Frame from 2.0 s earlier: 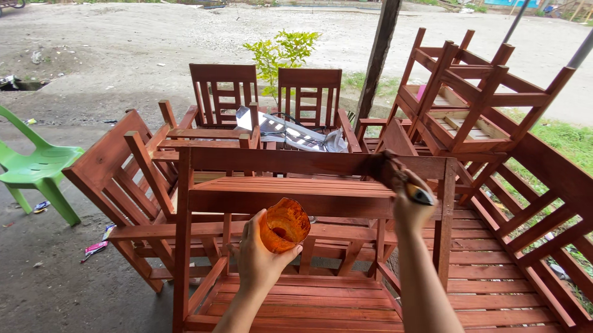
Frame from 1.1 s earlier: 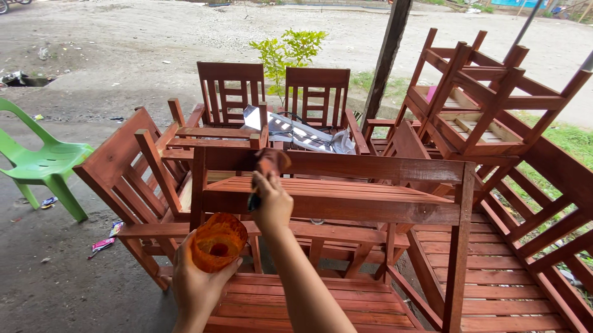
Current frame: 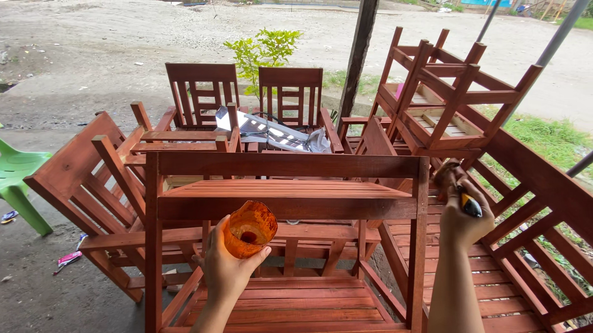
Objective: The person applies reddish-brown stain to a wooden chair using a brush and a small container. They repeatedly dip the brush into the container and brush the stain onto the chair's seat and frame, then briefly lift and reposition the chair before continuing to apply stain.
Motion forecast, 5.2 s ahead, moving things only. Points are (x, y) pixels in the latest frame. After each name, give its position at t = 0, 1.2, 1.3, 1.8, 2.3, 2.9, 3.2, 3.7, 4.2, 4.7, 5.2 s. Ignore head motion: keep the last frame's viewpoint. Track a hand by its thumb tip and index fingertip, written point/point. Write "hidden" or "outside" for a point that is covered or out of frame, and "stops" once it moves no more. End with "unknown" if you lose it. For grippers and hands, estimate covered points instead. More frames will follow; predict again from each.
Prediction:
orange plastic stain cup: (249, 229) (117, 252) (121, 251) (138, 248) (134, 246) (139, 242) (140, 242) (129, 248) (123, 251) (102, 258) (86, 258)
yellow-handled brush wrapped in a stained rag: (458, 188) (154, 172) (162, 168) (227, 172) (164, 194) (202, 173) (238, 180) (171, 174) (299, 179) (161, 172) (144, 233)
left hand: (266, 249)/(228, 217) (144, 264)/(89, 245) (149, 263)/(96, 245) (161, 262)/(112, 241) (157, 258)/(109, 243) (162, 255)/(118, 234) (162, 255)/(117, 235) (153, 258)/(107, 242) (149, 262)/(99, 246) (131, 270)/(76, 252) (115, 269)/(59, 253)
right hand: (450, 186)/(457, 180) (155, 189)/(145, 177) (166, 184)/(154, 176) (222, 180)/(216, 173) (168, 203)/(161, 191) (204, 181)/(207, 169) (239, 188)/(243, 177) (173, 185)/(173, 172) (298, 185)/(301, 179) (164, 180)/(159, 169) (150, 239)/(141, 228)

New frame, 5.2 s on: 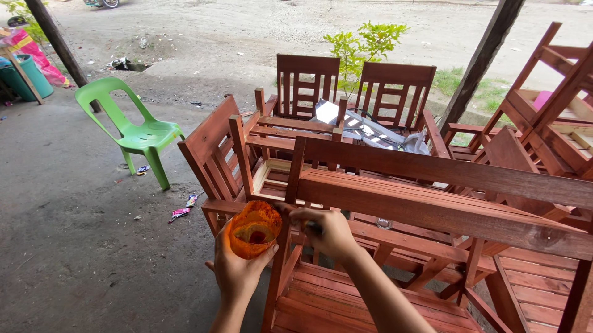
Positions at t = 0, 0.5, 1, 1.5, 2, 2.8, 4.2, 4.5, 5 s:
orange plastic stain cup: (254, 229) (248, 238) (251, 234) (247, 233) (238, 239) (237, 246) (226, 320) outside outside
yellow-handled brush wrapped in a stained rag: (295, 217) (329, 181) (323, 175) (330, 183) (286, 221) (288, 193) outside outside outside
left hand: (275, 245)/(235, 220) (269, 254)/(228, 230) (271, 253)/(231, 226) (267, 250)/(229, 226) (259, 254)/(219, 230) (258, 263)/(219, 237) outside/(211, 308) outside outside
right hand: (299, 223)/(293, 212) (333, 173)/(335, 175) (329, 172)/(332, 170) (332, 178)/(335, 175) (290, 239)/(276, 231) (295, 214)/(280, 207) outside outside/(333, 329) outside

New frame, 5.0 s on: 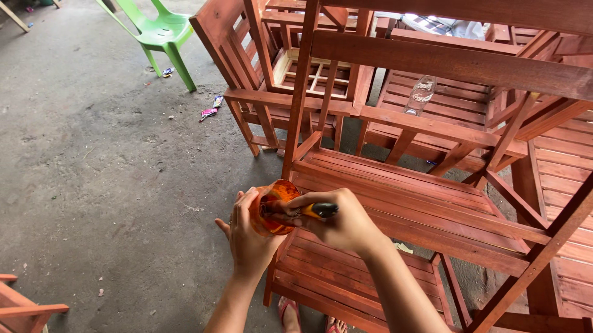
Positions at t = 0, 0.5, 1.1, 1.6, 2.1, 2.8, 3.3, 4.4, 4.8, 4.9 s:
orange plastic stain cup: (273, 208) (261, 206) (241, 193) (243, 197) (246, 195) (250, 193) (247, 193) (251, 187) (240, 183) (242, 182)
yellow-handled brush wrapped in a stained rag: (295, 209) (281, 204) (324, 216) (307, 200) (308, 201) (310, 195) (305, 193) (356, 208) (306, 192) (312, 192)
left hand: (294, 223)/(257, 192) (282, 220)/(253, 192) (257, 210)/(223, 183) (256, 217)/(229, 184) (257, 214)/(232, 181) (260, 213)/(235, 180) (258, 212)/(233, 181) (263, 205)/(237, 174) (253, 200)/(227, 170) (253, 199)/(228, 170)
right hand: (300, 223)/(289, 206) (282, 214)/(272, 198) (335, 214)/(334, 212) (317, 199)/(315, 198) (314, 198)/(315, 199) (314, 192)/(315, 193) (307, 188)/(310, 188) (353, 203)/(358, 202) (303, 189)/(308, 187) (307, 190)/(313, 187)

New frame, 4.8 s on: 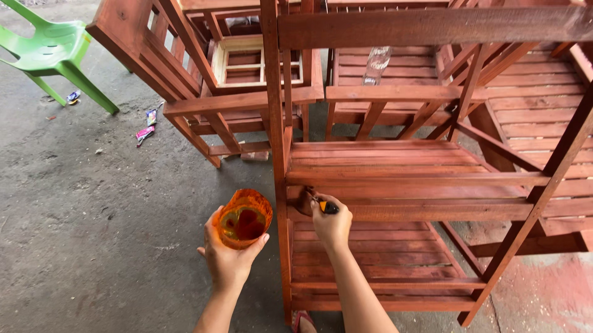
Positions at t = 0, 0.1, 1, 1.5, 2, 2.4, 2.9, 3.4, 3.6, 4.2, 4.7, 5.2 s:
orange plastic stain cup: (244, 219) (245, 217) (213, 217) (223, 216) (228, 214) (259, 212) (340, 195) (425, 181) (448, 174) (467, 169) (480, 169) (480, 172)
yellow-handled brush wrapped in a stained rag: (315, 202) (323, 200) (276, 170) (277, 250) (327, 204) (322, 204) (439, 195) (495, 212) (515, 209) (543, 206) (535, 207) (554, 203)
left hand: (266, 235)/(222, 210) (266, 234)/(222, 209) (238, 231)/(187, 212) (249, 231)/(199, 209) (251, 229)/(204, 207) (282, 227)/(237, 203) (363, 212)/(319, 185) (446, 199)/(406, 170) (467, 194)/(427, 163) (489, 187)/(447, 157) (499, 190)/(461, 156) (497, 194)/(461, 160)
right hand: (312, 199)/(315, 194) (318, 199)/(323, 194) (289, 194)/(271, 182) (278, 254)/(267, 250) (327, 197)/(330, 193) (327, 199)/(330, 198) (445, 189)/(452, 196) (493, 226)/(491, 214) (521, 221)/(514, 210) (543, 220)/(534, 210) (538, 217)/(525, 207) (551, 208)/(549, 200)

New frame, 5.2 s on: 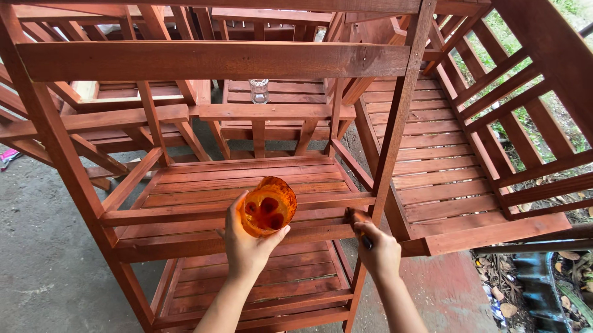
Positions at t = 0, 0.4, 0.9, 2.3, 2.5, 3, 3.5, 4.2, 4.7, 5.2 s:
orange plastic stain cup: (268, 207) (234, 228) (144, 260) outside outside outside outside outside hidden hidden
yellow-handled brush wrapped in a stained rag: (359, 225) (286, 259) (385, 252) (306, 257) (385, 248) (427, 283) outside outside outside outside
left hand: (285, 228)/(247, 197) (259, 245)/(218, 210) (191, 271)/(140, 238) (164, 332)/(99, 314) (230, 328)/(175, 308) outside/(268, 321) outside outside outside outside
right hand: (357, 230)/(357, 223) (288, 259)/(287, 248) (375, 248)/(387, 244) (307, 259)/(311, 250) (384, 245)/(390, 243) (445, 290)/(441, 273) outside outside outside outside

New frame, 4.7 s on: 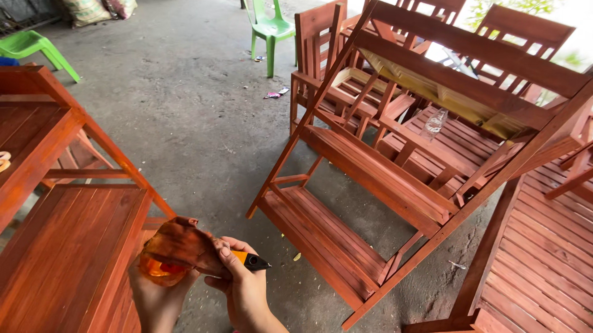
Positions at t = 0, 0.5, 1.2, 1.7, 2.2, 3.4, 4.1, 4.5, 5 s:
orange plastic stain cup: (162, 265) (154, 289) outside outside outside outside outside hidden hidden
yellow-handled brush wrapped in a stained rag: (199, 252) (197, 257) outside outside outside outside outside hidden hidden
left hand: (202, 262)/(187, 239) (189, 284)/(165, 269) outside outside outside outside (106, 220)/(115, 194) (259, 197)/(260, 179) (368, 191)/(370, 180)
right hand: (225, 247)/(224, 239) (221, 248)/(215, 243) (60, 219)/(61, 210) outside outside outside (119, 196)/(109, 193) (259, 191)/(258, 179) (412, 205)/(407, 197)

